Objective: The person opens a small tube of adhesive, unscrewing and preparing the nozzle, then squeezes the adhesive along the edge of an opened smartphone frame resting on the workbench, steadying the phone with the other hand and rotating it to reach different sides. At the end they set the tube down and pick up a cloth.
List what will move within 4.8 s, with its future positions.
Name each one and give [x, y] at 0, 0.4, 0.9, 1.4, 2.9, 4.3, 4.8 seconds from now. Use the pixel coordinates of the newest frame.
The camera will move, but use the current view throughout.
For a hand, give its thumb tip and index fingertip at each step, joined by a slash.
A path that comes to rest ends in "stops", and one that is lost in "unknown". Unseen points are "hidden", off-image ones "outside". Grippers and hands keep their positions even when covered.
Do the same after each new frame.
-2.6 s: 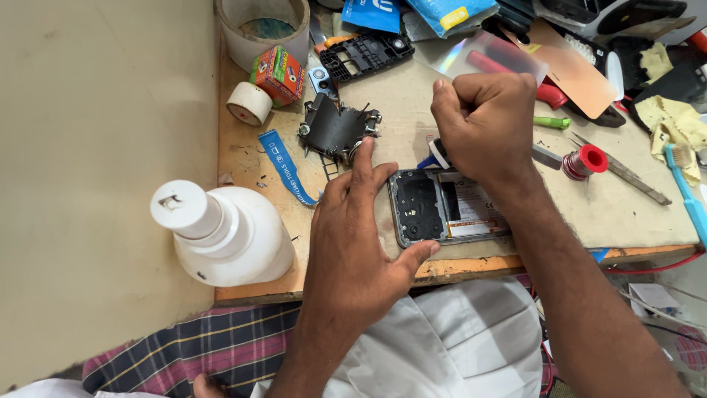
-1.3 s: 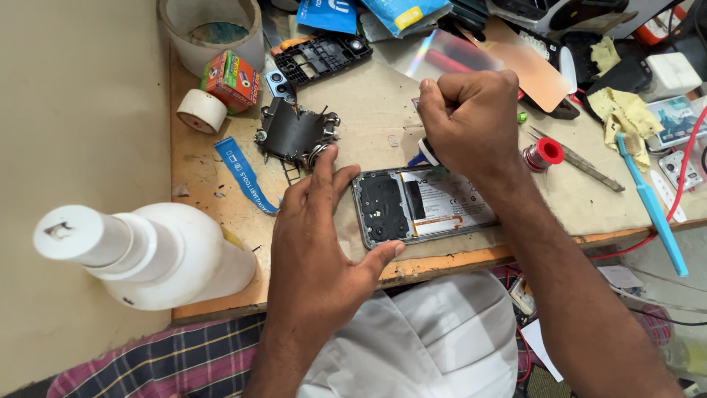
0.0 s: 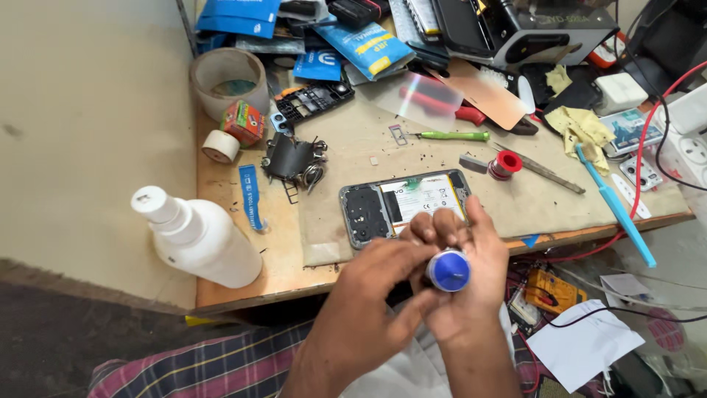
black adhesive tube with blue nozzle: [449, 271] [412, 287] [464, 278] [438, 163] [427, 158] [427, 177] [431, 173]
opened smartphone with exposed battery: [405, 207] [405, 207] [405, 207] [404, 209] [393, 216] [405, 218] [407, 217]
left hand: [442, 300]/[434, 254] [433, 311]/[407, 250] [440, 336]/[392, 245] [349, 205]/[349, 199] [368, 316]/[350, 315] [385, 269]/[332, 157] [386, 268]/[332, 156]
right hand: [479, 195]/[462, 244] [440, 298]/[421, 264] [482, 295]/[458, 263] [437, 174]/[429, 147] [435, 169]/[429, 143] [440, 181]/[427, 163] [441, 174]/[430, 158]

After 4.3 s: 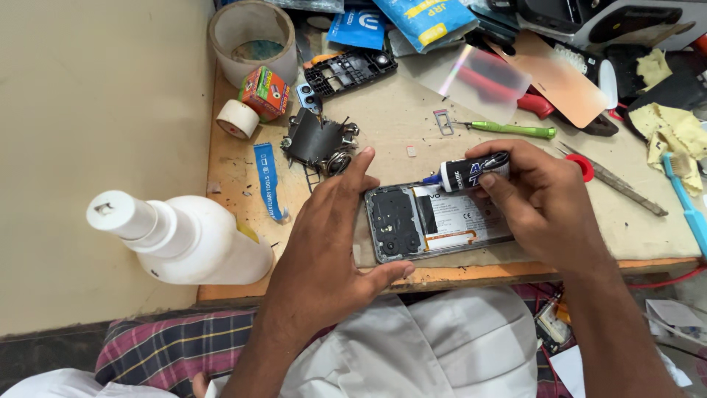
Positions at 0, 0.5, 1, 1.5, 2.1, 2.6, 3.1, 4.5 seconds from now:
black adhesive tube with blue nozzle: [471, 172] [476, 169] [485, 168] [495, 168] [519, 163] [517, 167] [523, 164] [573, 270]
left hand: [410, 276]/[365, 143] [412, 275]/[366, 142] [412, 275]/[365, 142] [412, 273]/[366, 144] [410, 272]/[365, 148] [407, 273]/[363, 154] [409, 272]/[362, 152] [558, 296]/[565, 265]
right hand: [486, 180]/[473, 157] [489, 171]/[478, 151] [500, 170]/[488, 154] [513, 169]/[500, 151] [535, 166]/[524, 146] [536, 168]/[526, 146] [550, 171]/[535, 145] [561, 291]/[554, 268]

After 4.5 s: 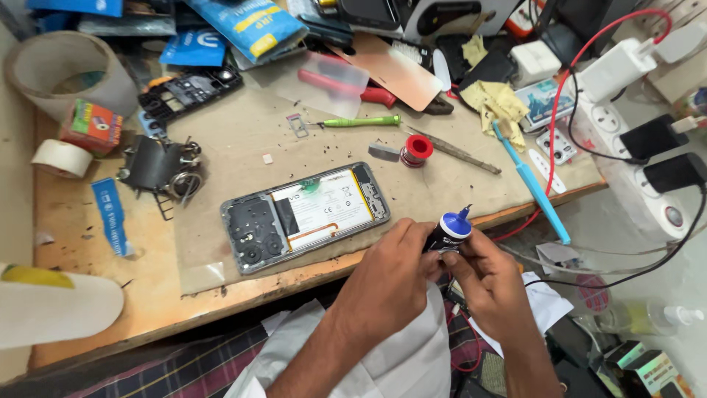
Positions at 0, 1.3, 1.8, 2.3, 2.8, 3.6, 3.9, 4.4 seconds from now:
black adhesive tube with blue nozzle: [447, 234] [467, 213] [401, 156] [356, 158] [353, 163] [373, 157] [375, 155] [381, 149]
left hand: [434, 260]/[434, 231] [453, 242]/[445, 225] [291, 253]/[232, 190] [310, 276]/[224, 168] [311, 268]/[227, 167] [308, 268]/[228, 170] stops
right hand: [446, 256]/[438, 236] [475, 239]/[469, 207] [406, 165]/[395, 148] [367, 166]/[354, 144] [365, 171]/[351, 146] [380, 159]/[376, 142] [382, 157]/[377, 153] [387, 141]/[380, 139]

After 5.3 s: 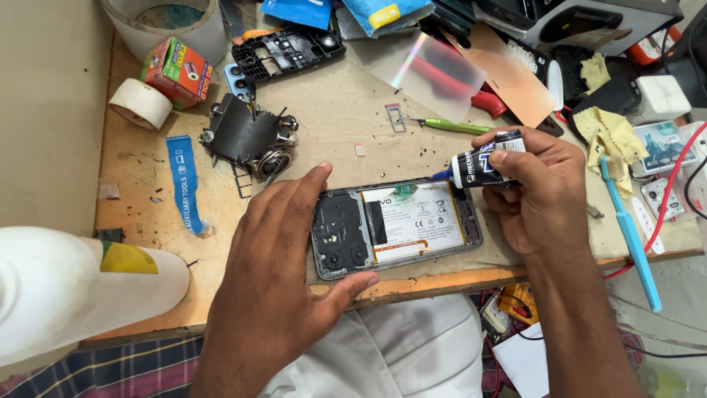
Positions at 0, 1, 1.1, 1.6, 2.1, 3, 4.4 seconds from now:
black adhesive tube with blue nozzle: [485, 164] [500, 160] [501, 159] [513, 160] [521, 172] [533, 205] [558, 248]
right hand: [497, 157]/[483, 147] [511, 150]/[497, 139] [513, 150]/[500, 138] [522, 149]/[510, 137] [528, 162]/[517, 149] [543, 197]/[531, 181] [589, 245]/[570, 225]

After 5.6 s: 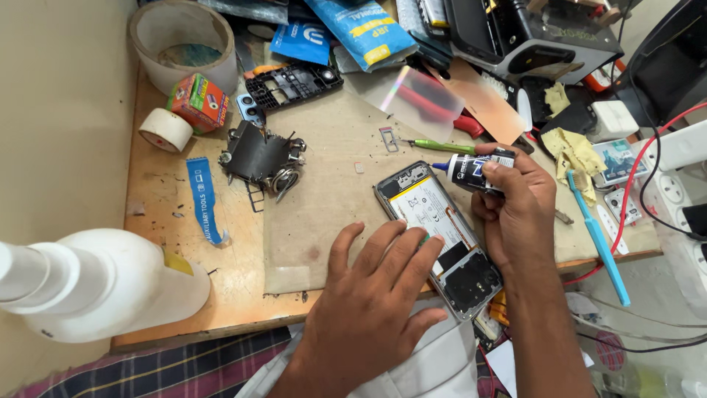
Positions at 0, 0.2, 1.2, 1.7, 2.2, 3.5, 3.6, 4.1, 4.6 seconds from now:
black adhesive tube with blue nozzle: [477, 171] [476, 171] [485, 186] [492, 200] [498, 211] [523, 252] [524, 254] [530, 265] [538, 277]
left hand: [447, 315]/[436, 240] [448, 315]/[436, 235] [448, 306]/[432, 222] [448, 306]/[428, 219] [447, 306]/[427, 218] [443, 301]/[422, 216] stops
right hand: [488, 168]/[480, 153] [486, 168]/[478, 153] [491, 182]/[487, 167] [498, 194]/[494, 180] [505, 205]/[501, 191] [530, 249]/[527, 233] [531, 253]/[528, 236] [537, 262]/[535, 246] [546, 275]/[543, 258]

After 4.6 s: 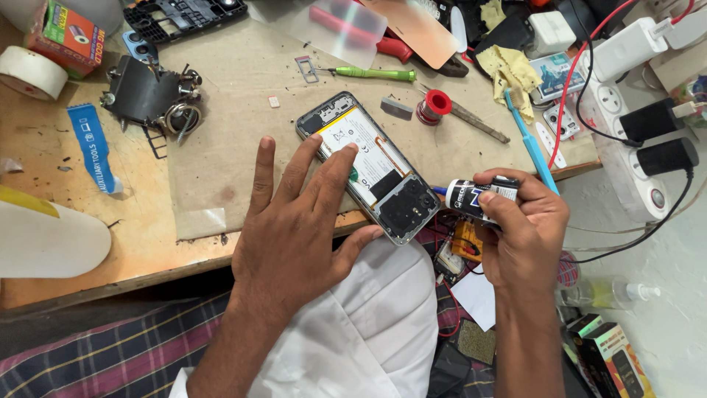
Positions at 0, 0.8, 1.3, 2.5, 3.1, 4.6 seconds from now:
black adhesive tube with blue nozzle: [478, 198] [489, 215] [498, 224] [407, 111] [401, 114] [423, 143]
opened smartphone with exposed battery: [368, 167] [368, 166] [359, 143] [307, 164] [303, 170] [302, 172]
left hand: [381, 231]/[347, 145] [382, 231]/[348, 146] [406, 186]/[354, 138] [344, 227]/[268, 85] [305, 254]/[211, 138] [292, 241]/[195, 140]
right hand: [485, 195]/[482, 179] [500, 213]/[494, 199] [525, 224]/[514, 208] [418, 106]/[412, 91] [408, 108]/[402, 95] [425, 138]/[422, 124]

